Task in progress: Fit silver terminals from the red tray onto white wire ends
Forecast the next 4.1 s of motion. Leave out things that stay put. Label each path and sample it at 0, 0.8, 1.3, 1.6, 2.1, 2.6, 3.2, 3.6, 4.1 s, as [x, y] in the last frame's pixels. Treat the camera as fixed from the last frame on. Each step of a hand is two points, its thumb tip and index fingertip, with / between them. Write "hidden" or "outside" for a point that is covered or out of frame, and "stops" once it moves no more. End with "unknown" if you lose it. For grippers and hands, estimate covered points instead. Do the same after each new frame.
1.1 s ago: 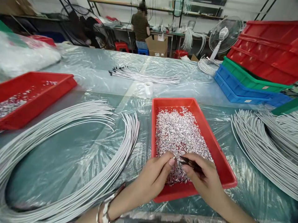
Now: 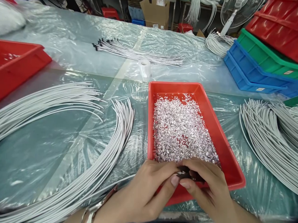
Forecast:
white wire: [116, 182] [122, 178] [124, 177] [125, 176] [126, 175] [122, 175] [122, 171] [122, 169] [124, 167]
left hand: [177, 176]/[177, 189] [180, 180]/[180, 195] [178, 177]/[177, 196] [180, 176]/[180, 191] [179, 177]/[177, 192] [177, 174]/[186, 184] [177, 173]/[183, 177] [173, 174]/[182, 177] [168, 178]/[177, 174]
right hand: [181, 180]/[178, 169] [182, 182]/[178, 171] [184, 180]/[179, 171] [183, 180]/[178, 170] [183, 182]/[179, 170] [183, 181]/[180, 168] [183, 180]/[180, 164] [181, 179]/[179, 162] [181, 180]/[178, 161]

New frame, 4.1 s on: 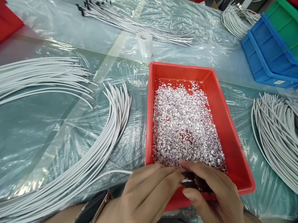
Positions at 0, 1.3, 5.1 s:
black snips: [196, 181] [192, 180] [235, 200]
white wire: [113, 172] [111, 172] [82, 213]
left hand: [171, 189]/[182, 182] [172, 186]/[180, 181] outside/[181, 189]
right hand: [188, 193]/[185, 167] [184, 188]/[180, 165] [230, 209]/[215, 182]

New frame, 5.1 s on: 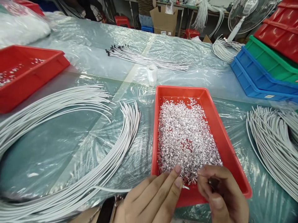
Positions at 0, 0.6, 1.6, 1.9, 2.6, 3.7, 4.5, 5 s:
black snips: [214, 185] [206, 184] [208, 178] [207, 175] [209, 177] [217, 209] [202, 203] [203, 194]
white wire: [114, 190] [122, 188] [126, 184] [128, 183] [128, 182] [124, 185] [123, 185] [126, 182]
left hand: [164, 205]/[179, 182] [176, 177]/[180, 192] [177, 183]/[191, 184] [177, 185]/[190, 186] [179, 185]/[189, 186] [175, 180]/[183, 181] [178, 179]/[186, 181] [177, 181]/[186, 180]
right hand: [210, 190]/[202, 174] [187, 180]/[182, 176] [185, 184]/[189, 186] [185, 184]/[194, 187] [186, 187]/[195, 192] [194, 183]/[190, 178] [195, 185]/[185, 178] [193, 186]/[187, 185]

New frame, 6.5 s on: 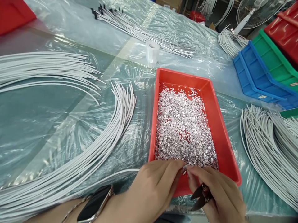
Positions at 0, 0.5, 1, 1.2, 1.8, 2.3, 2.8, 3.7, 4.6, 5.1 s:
black snips: [203, 196] [204, 195] [202, 201] [198, 203] [191, 176] [190, 174] [189, 174] [197, 176] stops
white wire: [121, 172] [121, 172] [121, 173] [119, 175] [116, 177] [117, 177] [117, 176] [119, 177] [122, 176] [122, 174]
left hand: [171, 174]/[187, 170] [169, 176]/[187, 174] [171, 180]/[187, 176] [176, 178]/[188, 174] [175, 170]/[184, 171] [175, 172]/[185, 173] [174, 172]/[185, 171] [175, 177]/[186, 175] stops
right hand: [195, 177]/[188, 172] [194, 174]/[190, 172] [194, 175]/[189, 176] [191, 177]/[186, 177] [188, 180]/[185, 164] [187, 179]/[184, 163] [187, 179]/[183, 163] [187, 179]/[182, 164] [194, 181]/[180, 176] [186, 179]/[179, 163]

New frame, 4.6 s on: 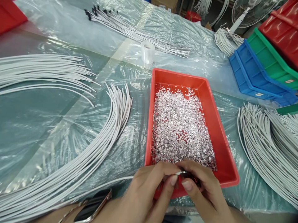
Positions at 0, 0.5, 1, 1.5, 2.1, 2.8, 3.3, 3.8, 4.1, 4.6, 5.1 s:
black snips: [191, 177] [190, 176] [190, 178] [190, 177] [211, 207] [192, 211] [207, 181] [205, 169] [204, 169] [203, 171] [206, 172]
white wire: [115, 180] [116, 178] [117, 177] [116, 179] [114, 181] [114, 182] [112, 188] [114, 187] stops
left hand: [171, 178]/[183, 176] [170, 179]/[182, 177] [169, 182]/[181, 180] [170, 179]/[183, 176] [172, 180]/[183, 179] [173, 182]/[183, 184] [173, 178]/[181, 184] [173, 179]/[180, 186] [173, 176]/[175, 193] [173, 181]/[174, 200] [172, 183]/[178, 195]
right hand: [189, 183]/[175, 178] [182, 180]/[174, 165] [184, 185]/[177, 166] [182, 184]/[175, 167] [191, 185]/[187, 179] [190, 192]/[185, 178] [185, 178]/[183, 170] [185, 173]/[185, 177] [184, 174]/[185, 178] [184, 176]/[185, 179] [185, 180]/[188, 183]

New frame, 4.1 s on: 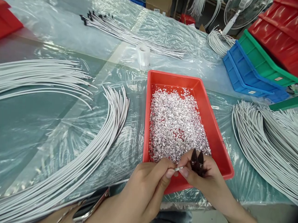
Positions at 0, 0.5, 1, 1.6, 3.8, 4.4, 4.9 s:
black snips: [197, 163] [197, 165] [199, 165] [204, 173] [202, 147] [198, 141] [200, 146]
white wire: [114, 184] [114, 184] [114, 184] [114, 182] outside [60, 191] hidden
left hand: [169, 170]/[171, 187] [169, 175]/[170, 193] [168, 178]/[174, 188] [164, 187]/[171, 202] [119, 180]/[117, 171] [114, 155]/[117, 158] [183, 140]/[180, 152]
right hand: [179, 168]/[180, 172] [179, 170]/[180, 172] [180, 173]/[182, 176] [183, 185]/[185, 187] [197, 139]/[190, 131] [193, 142]/[187, 135] [196, 147]/[186, 142]

